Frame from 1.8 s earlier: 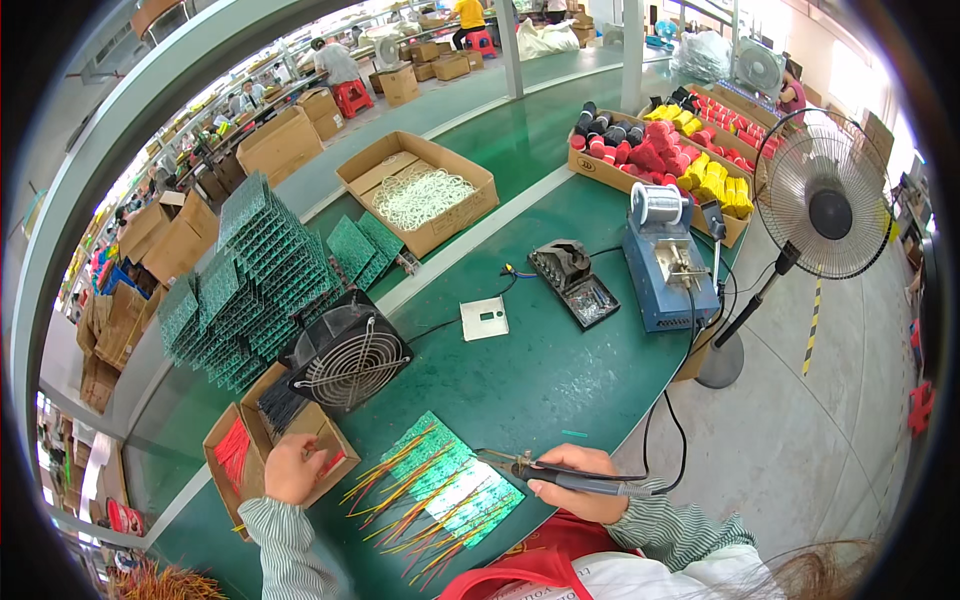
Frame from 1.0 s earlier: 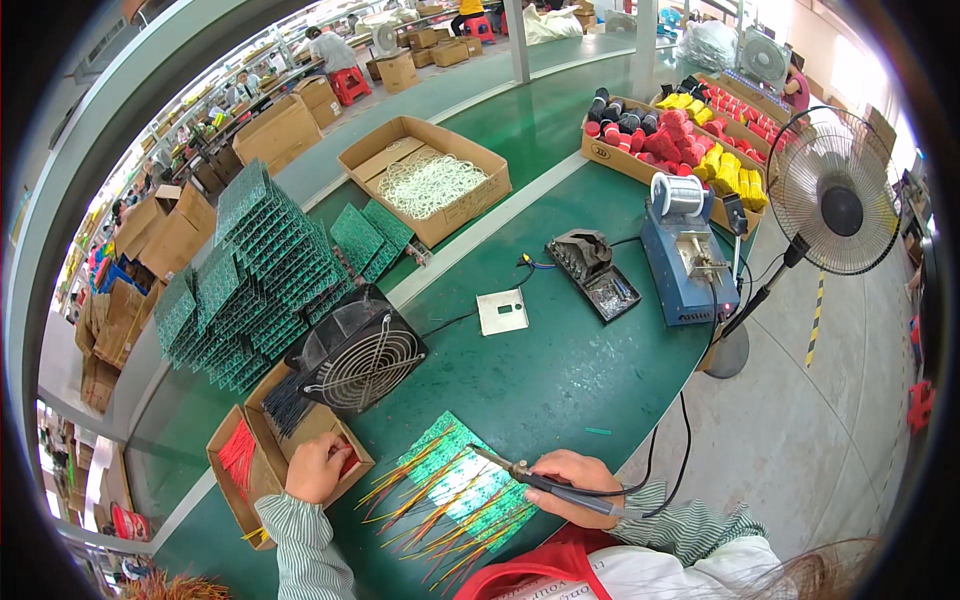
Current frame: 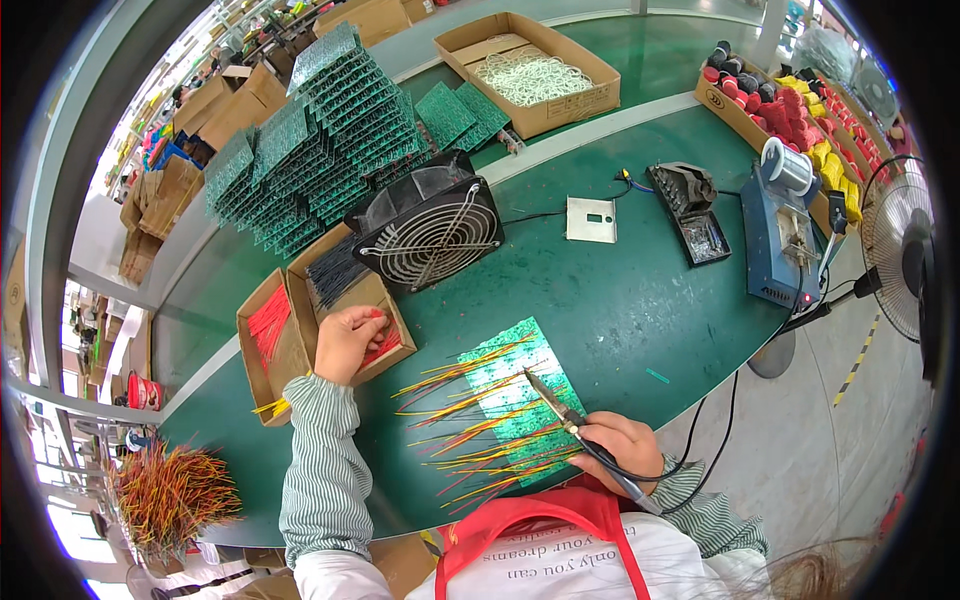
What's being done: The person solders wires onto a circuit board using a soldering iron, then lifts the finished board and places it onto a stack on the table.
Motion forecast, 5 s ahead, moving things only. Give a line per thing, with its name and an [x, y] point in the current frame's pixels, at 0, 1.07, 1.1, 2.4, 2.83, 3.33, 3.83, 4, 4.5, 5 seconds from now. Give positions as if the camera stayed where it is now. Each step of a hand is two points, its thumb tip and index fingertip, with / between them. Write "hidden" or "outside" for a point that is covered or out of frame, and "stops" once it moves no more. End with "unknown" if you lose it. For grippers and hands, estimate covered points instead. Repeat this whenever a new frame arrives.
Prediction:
grey soldering iron with solder feed tube: [585, 438] [606, 393] [605, 391] [594, 374] [590, 374] [609, 368] [612, 366] [615, 364] [638, 363] [635, 362]
small bunch of red wires: [370, 315] [466, 367] [466, 368] [469, 372] [480, 370] [471, 356] [505, 358] [506, 357] [514, 347] [526, 349]
left hand: [380, 318]/[381, 315] [460, 383]/[457, 375] [462, 382]/[458, 375] [470, 375]/[465, 368] [487, 373]/[481, 367] [474, 359]/[467, 355] [509, 361]/[501, 358] [511, 361]/[503, 358] [508, 348]/[501, 343] [529, 353]/[523, 348]
right hand: [572, 461]/[582, 432] [587, 410]/[593, 380] [584, 407]/[592, 379] [572, 385]/[578, 366] [570, 382]/[574, 362] [590, 378]/[596, 358] [594, 375]/[598, 356] [595, 373]/[601, 354] [616, 371]/[623, 352] [614, 370]/[621, 351]

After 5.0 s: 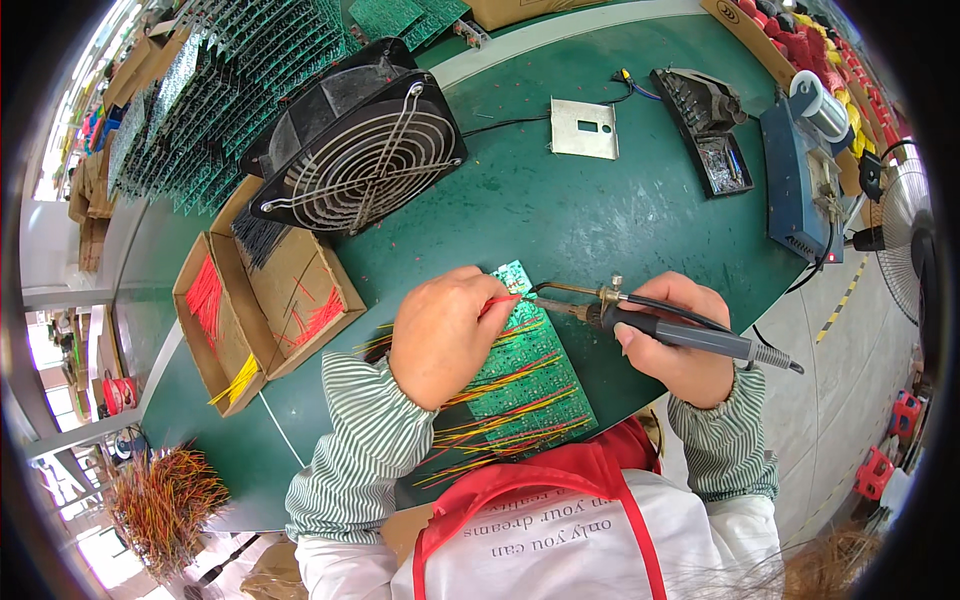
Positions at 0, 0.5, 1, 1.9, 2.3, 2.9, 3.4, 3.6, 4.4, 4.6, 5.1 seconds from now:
grey soldering iron with solder feed tube: [648, 325] [659, 347] [584, 391] [615, 384] [611, 379] [642, 373] [649, 371] [652, 370] [664, 362] [670, 365] [612, 431]
small bunch of red wires: [502, 300] [473, 303] [440, 373] [468, 365] [471, 362] [495, 351] [493, 352] [474, 329] [527, 332] [525, 333] [465, 407]
left hand: [507, 306]/[498, 299] [473, 313]/[466, 305] [450, 378]/[442, 372] [469, 372]/[462, 368] [472, 369]/[463, 365] [497, 358]/[488, 353] [495, 359]/[486, 353] [476, 344]/[467, 339] [528, 339]/[518, 334] [519, 340]/[511, 334] [467, 414]/[459, 408]
right hand: [621, 335]/[629, 309] [629, 358]/[639, 333] [558, 401]/[567, 379] [588, 392]/[600, 370] [586, 389]/[598, 366] [619, 383]/[630, 360] unknown

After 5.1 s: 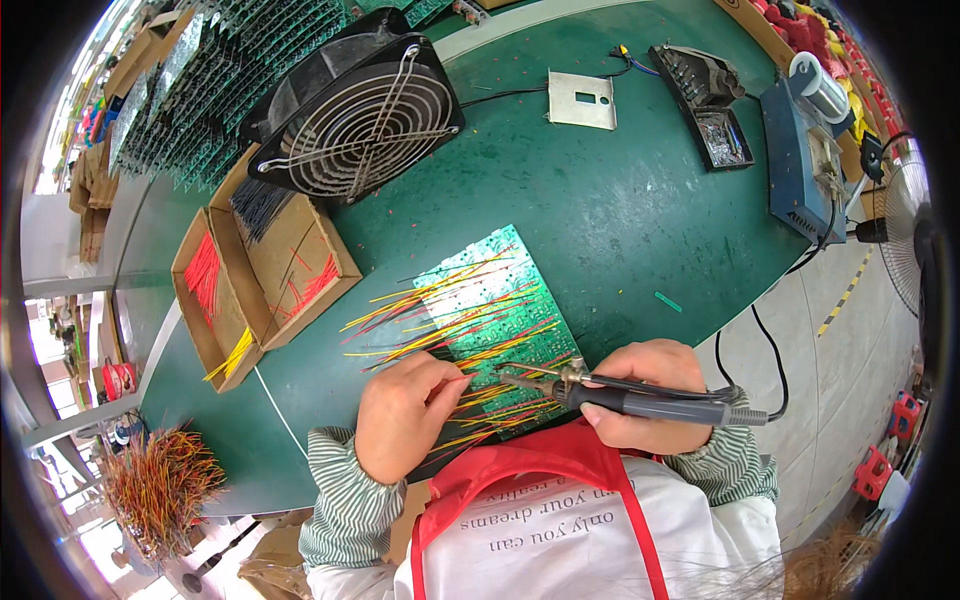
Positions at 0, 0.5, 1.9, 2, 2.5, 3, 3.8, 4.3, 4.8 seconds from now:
grey soldering iron with solder feed tube: [612, 400] [594, 394] [656, 381] [655, 380] [655, 376] [679, 371] [687, 356] [690, 337] [661, 417]
small bunch of red wires: [461, 378] [458, 378] [514, 357] [511, 356] [514, 353] [534, 343] hidden hidden hidden
left hand: [463, 385]/[455, 379] [464, 381]/[455, 377] [501, 367]/[496, 359] [508, 364]/[501, 356] [511, 359]/[502, 356] [522, 349]/[514, 341] [525, 345]/[517, 338] [375, 350]/[372, 338] [446, 429]/[440, 420]
right hand: [588, 409]/[600, 386] [572, 404]/[583, 384] [629, 392]/[642, 367] [630, 390]/[643, 367] [631, 386]/[644, 364] [655, 385]/[669, 360] [667, 368]/[679, 343] [676, 342]/[683, 326] [632, 429]/[647, 399]

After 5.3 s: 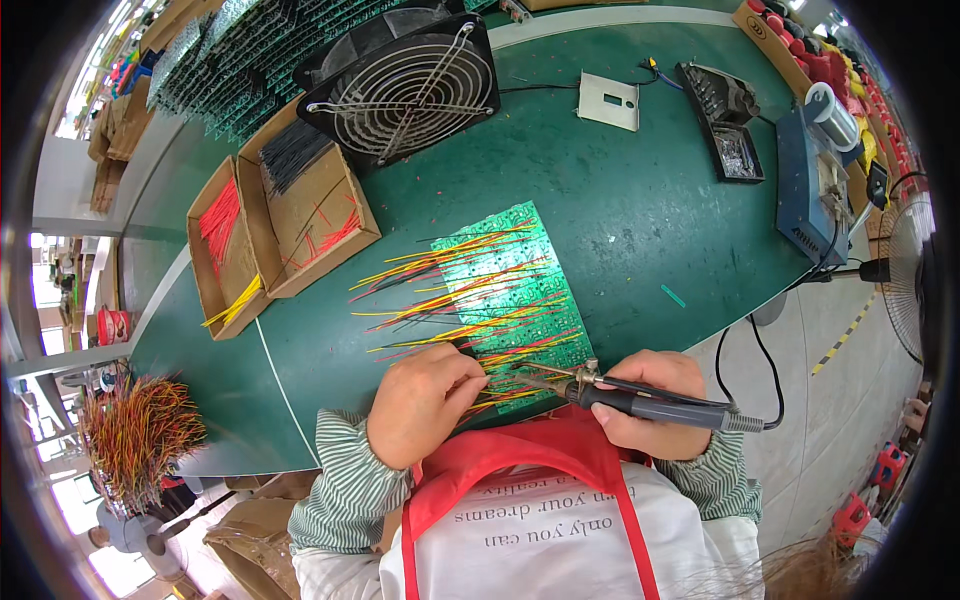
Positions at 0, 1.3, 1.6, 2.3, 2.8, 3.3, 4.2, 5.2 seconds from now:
grey soldering iron with solder feed tube: [622, 402] [646, 395] [637, 395] [670, 359] [630, 361] [609, 365] [616, 362] [659, 384]
small bunch of red wires: hidden hidden hidden hidden hidden [335, 211] [319, 305] [511, 340]
left hand: [480, 383]/[474, 376] [505, 374]/[501, 366] [507, 375]/[502, 367] [324, 256]/[320, 253] [360, 228]/[357, 228] [347, 217]/[345, 215] [332, 298]/[324, 289] [512, 345]/[504, 336]
right hand: [598, 410]/[611, 389] [621, 405]/[634, 382] [613, 403]/[627, 383] [641, 367]/[653, 342] [606, 378]/[627, 344] [583, 383]/[602, 349] [580, 372]/[602, 332] [632, 391]/[647, 370]

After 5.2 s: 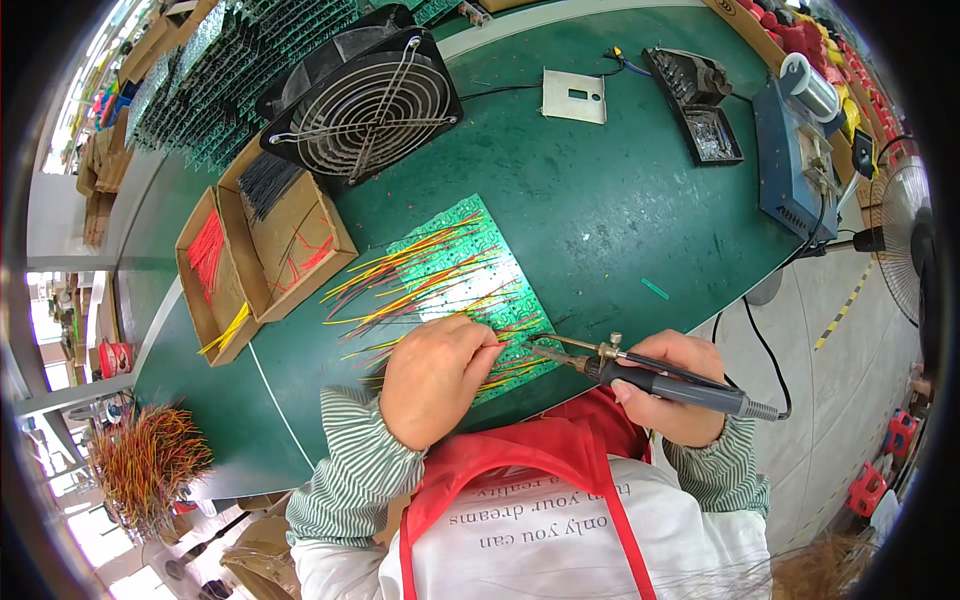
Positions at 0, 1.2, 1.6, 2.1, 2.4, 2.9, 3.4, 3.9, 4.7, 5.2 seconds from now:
grey soldering iron with solder feed tube: [645, 381] [650, 371] [660, 373] [661, 368] [659, 364] [673, 378] [600, 427] [601, 425] [622, 416] [651, 411]
small bunch of red wires: [494, 346] [493, 348] [488, 340] [520, 337] [520, 335] [494, 346] [466, 403] [465, 403] [492, 394] [514, 386]
left hand: [495, 352]/[487, 343] [495, 352]/[486, 348] [488, 351]/[484, 341] [521, 342]/[510, 338] [520, 341]/[509, 337] [491, 356]/[486, 351] [467, 408]/[460, 404] [466, 410]/[459, 405] [491, 398]/[483, 393] [505, 396]/[500, 388]
right hand: [617, 390]/[632, 367] [619, 383]/[631, 360] [635, 383]/[649, 359] [637, 378]/[650, 353] [634, 374]/[646, 350] [646, 386]/[661, 361] [577, 433]/[588, 416] [577, 432]/[588, 411] [597, 422]/[610, 402] [626, 423]/[638, 398]

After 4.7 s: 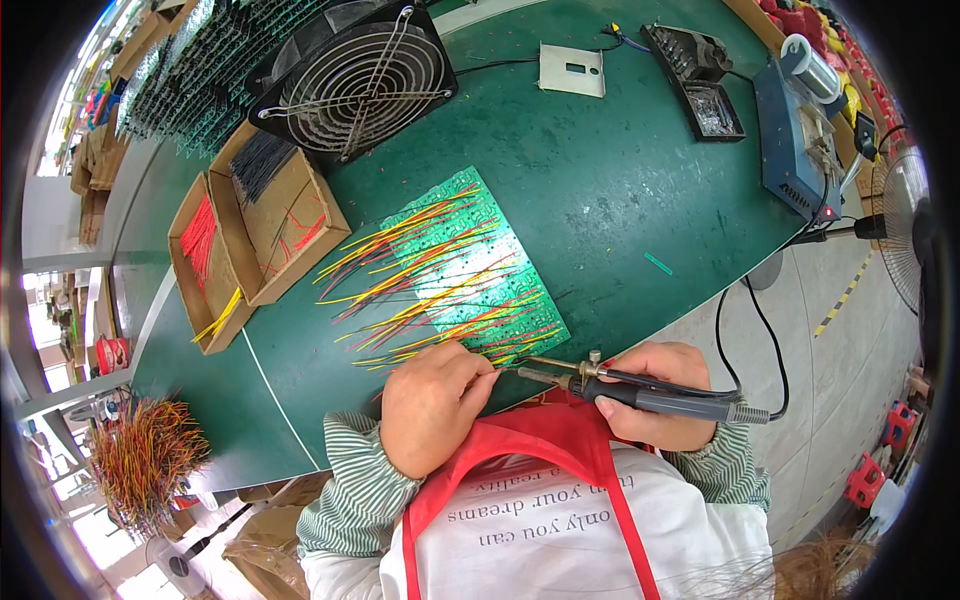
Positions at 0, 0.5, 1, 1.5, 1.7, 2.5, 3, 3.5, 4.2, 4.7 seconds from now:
grey soldering iron with solder feed tube: [627, 394] [657, 390] [652, 386] [681, 381] [682, 378] [682, 339] [631, 262] [632, 243] [637, 223] [636, 226]
green circuit board with coloured wires: [473, 274] [473, 274] [473, 274] [473, 274] [473, 274] [473, 274] [483, 275] [452, 328] [73, 492] [104, 490]
small bunch of red wires: [490, 374] [514, 364] [518, 359] [540, 351] [543, 345] hidden hidden hidden hidden hidden
left hand: [490, 378]/[481, 373] [504, 375]/[499, 366] [516, 367]/[509, 362] [530, 357]/[523, 350] [540, 352]/[533, 345] [529, 344]/[526, 337] [427, 249]/[408, 211] [389, 338]/[365, 305] [104, 531]/[109, 539] [119, 512]/[125, 529]
right hand: [601, 401]/[614, 380] [631, 402]/[643, 376] [629, 394]/[640, 371] [658, 392]/[673, 367] [659, 389]/[672, 364] [661, 347]/[673, 324] [604, 263]/[615, 238] [612, 244]/[616, 222] [615, 222]/[617, 203] [604, 235]/[615, 205]

